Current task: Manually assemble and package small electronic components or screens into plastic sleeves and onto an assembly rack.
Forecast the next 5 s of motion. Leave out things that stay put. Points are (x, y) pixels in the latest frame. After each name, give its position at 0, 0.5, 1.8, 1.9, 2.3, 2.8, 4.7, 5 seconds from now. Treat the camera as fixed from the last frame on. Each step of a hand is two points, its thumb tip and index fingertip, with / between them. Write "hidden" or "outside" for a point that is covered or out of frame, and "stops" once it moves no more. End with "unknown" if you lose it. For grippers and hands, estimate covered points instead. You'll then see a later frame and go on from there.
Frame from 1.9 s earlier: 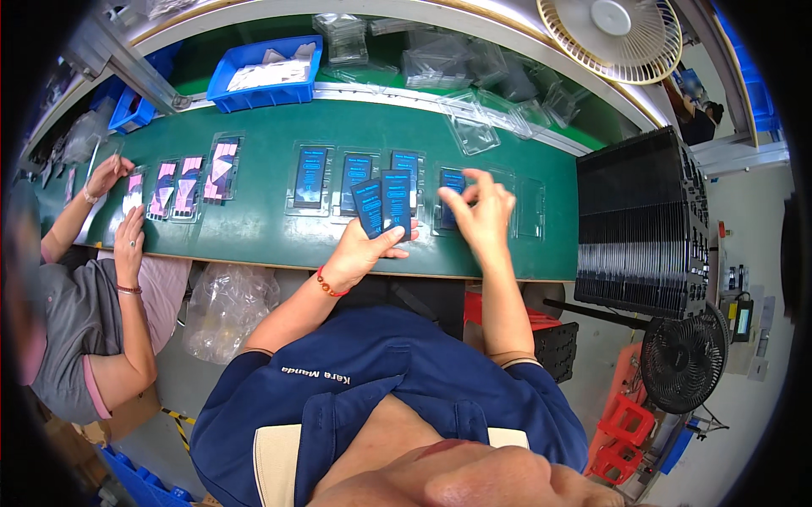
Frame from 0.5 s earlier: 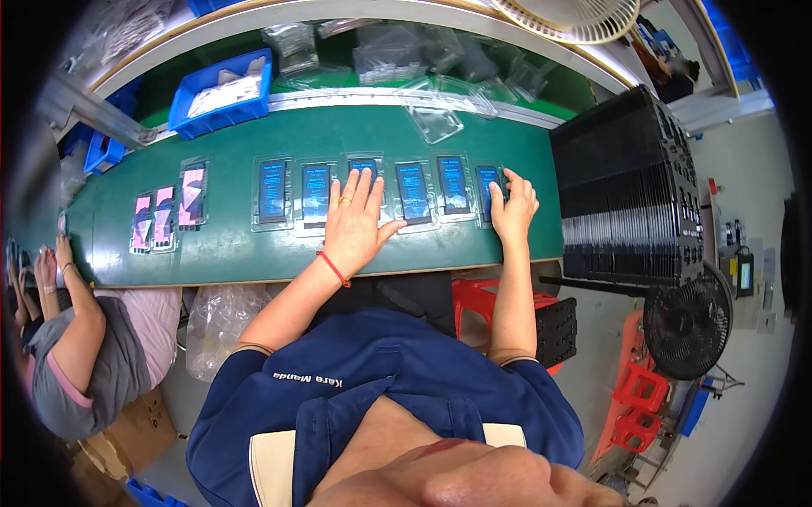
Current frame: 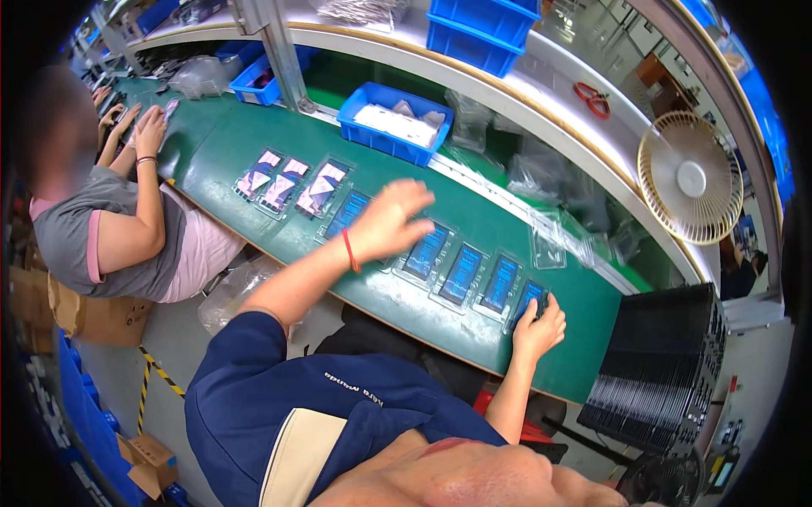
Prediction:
white triangular pick: hidden hidden (381, 202) (367, 208) (356, 214) (342, 222) stops
white triangular pick: hidden hidden hidden hidden hidden hidden (491, 305) (530, 305)
bunch of white triangular picks: hidden (406, 123) (360, 170) (330, 174) (343, 216) (385, 245) hidden hidden
left hand: (428, 228)/(431, 197) (398, 134)/(401, 124) (359, 167)/(365, 164) (327, 170)/(332, 166) (346, 209)/(350, 206) (395, 251)/(402, 241) (462, 306)/(468, 277) (447, 289)/(447, 272)
right hand: (534, 304)/(551, 297) (533, 301)/(550, 295) (387, 195)/(393, 186) (373, 201)/(378, 196) (362, 206)/(363, 199) (394, 235)/(399, 228) (499, 297)/(499, 299) (516, 314)/(547, 288)

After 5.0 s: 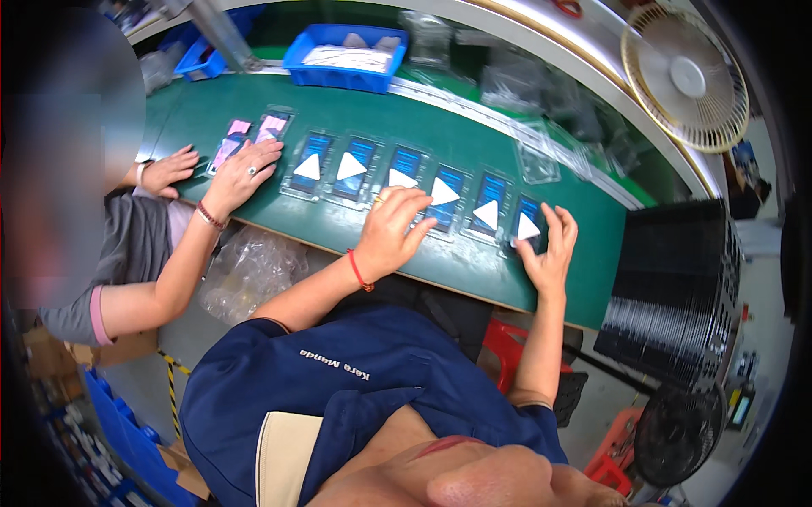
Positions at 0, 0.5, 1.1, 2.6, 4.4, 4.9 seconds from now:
blue-labelled phone battery: (310, 164) (286, 158) (192, 132) (185, 130) stops
blue-labelled phone battery: (353, 169) (327, 158) (219, 128) (206, 128) stops
blue-labelled phone battery: (402, 175) (372, 172) (245, 129) (232, 128) stops
blue-labelled phone battery: (443, 198) (411, 191) (264, 136) stops
blue-labelled phone battery: (488, 205) (460, 200) (310, 133) (297, 130) stops
blue-labelled phone battery: (528, 224) (497, 217) (347, 143) (333, 144) stops
clear plastic blister tray: (308, 166) (283, 162) (191, 134) (184, 133) stops
clear plastic blister tray: (351, 171) (326, 161) (218, 131) (205, 131) stops
clear plastic blister tray: (401, 177) (371, 175) (244, 132) (231, 131) stops
clear plastic blister tray: (441, 200) (410, 194) (263, 138) stops
clear plastic blister tray: (487, 208) (459, 203) (309, 135) (296, 133) stops
clear plastic blister tray: (527, 227) (497, 219) (347, 145) (332, 147) stops
white triangular pick: (308, 169) (283, 163) (189, 136) hidden (183, 134) (183, 134)
white triangular pick: (350, 166) (322, 157) hidden (204, 127) stops
white triangular pick: (401, 180) (373, 173) (244, 131) (231, 130) stops
white triangular pick: (443, 193) (412, 186) (265, 131) (258, 130) stops
white triangular pick: (487, 214) (459, 209) (309, 141) (297, 136) stops
white triangular pick: (527, 228) hidden hidden (333, 145) stops
black plastic tray: (730, 298) (730, 298) (730, 298) (725, 363) (580, 396) (580, 396)
left hand: (432, 220)/(429, 201) (366, 183)/(337, 147) (237, 139)/(223, 118) (451, 267)/(467, 261) (456, 267)/(471, 251) (461, 268)/(474, 253)
right hand: (514, 240)/(544, 209) (454, 264)/(467, 212) (308, 186)/(319, 138) (691, 406)/(705, 401) unknown

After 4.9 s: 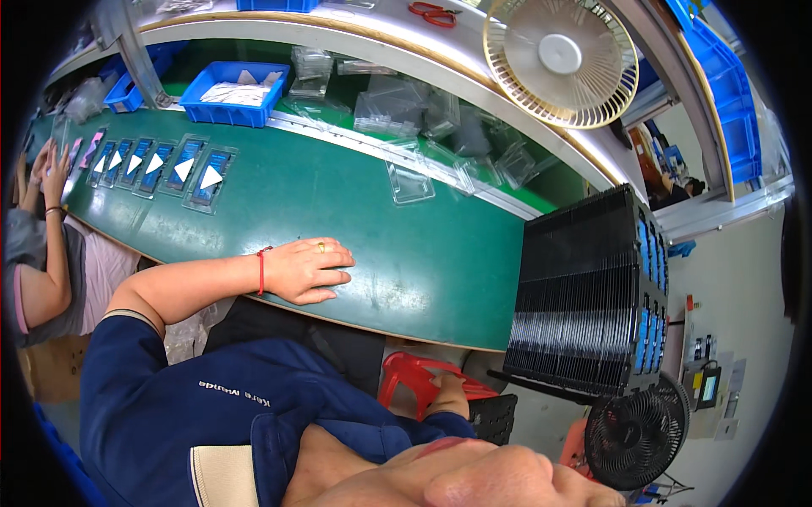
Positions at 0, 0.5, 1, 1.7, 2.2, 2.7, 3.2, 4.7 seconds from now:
black plastic tray: (492, 418) (479, 406) (457, 409) stops
clear plastic blister tray: hidden hidden hidden (342, 208) (334, 209) (336, 221) (292, 206) (292, 206)
clear plastic blister tray: (410, 177) (410, 177) (410, 177) (353, 209) (343, 209) (345, 208) (347, 223) (343, 218)
left hand: (332, 294)/(343, 278) (330, 294)/(342, 276) (337, 294)/(345, 278) (341, 211)/(347, 214) (336, 210)/(345, 213) (336, 219)/(340, 218) (287, 197)/(282, 206) (404, 247)/(409, 244)

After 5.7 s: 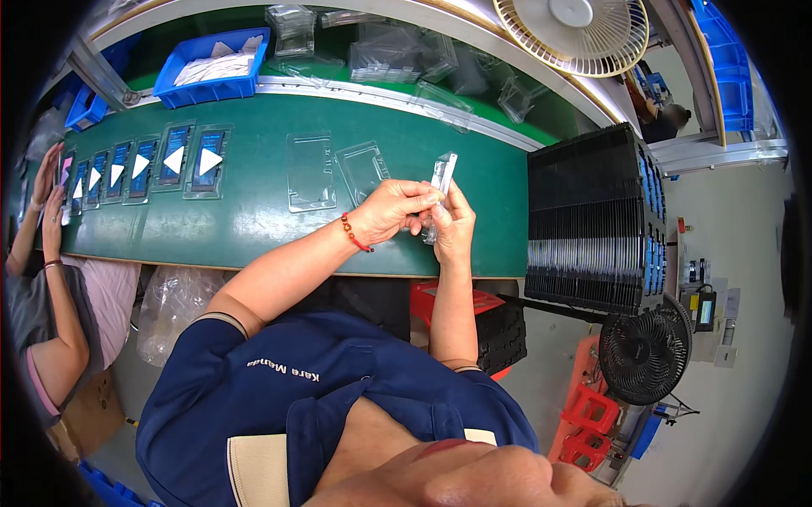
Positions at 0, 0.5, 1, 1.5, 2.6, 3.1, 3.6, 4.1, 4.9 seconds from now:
clear plastic blister tray: (435, 200) (420, 195) (442, 209) (442, 209) (442, 209) (462, 200) (453, 190) stops
clear plastic blister tray: (441, 193) (481, 201) (504, 211) (504, 211) (504, 211) (499, 195) (484, 192) stops
clear plastic blister tray: hidden hidden hidden (394, 153) (262, 175) (280, 171) stops
clear plastic blister tray: (443, 106) (443, 106) (444, 105) (395, 148) (417, 174) (413, 181) stops
bunch of blue-labelled phone batteries: hidden hidden hidden hidden hidden hidden (668, 262) (660, 253) (663, 244)
left hand: (433, 194)/(441, 200) (425, 193)/(428, 197) (406, 174)/(401, 158) (365, 158)/(373, 165) (238, 173)/(244, 183) (272, 167)/(259, 141) (258, 163)/(247, 133) (264, 162)/(255, 136) (264, 166)/(261, 150)
right hand: (430, 205)/(441, 173) (471, 195)/(503, 176) (463, 132)/(466, 131) (420, 181)/(408, 164) (404, 189)/(435, 161) (444, 237)/(485, 192) (611, 246)/(632, 236) (658, 242)/(665, 247) (645, 239)/(658, 253)

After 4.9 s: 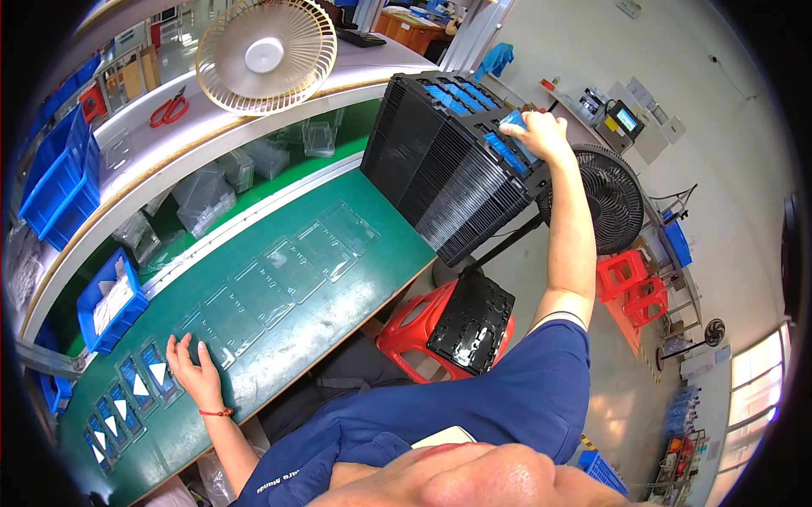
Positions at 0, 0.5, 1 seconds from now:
bunch of blue-labelled phone batteries: (514, 123) (499, 128) (468, 79)
right hand: (497, 136)/(522, 132) (485, 131)/(508, 133) (455, 85)/(478, 80)

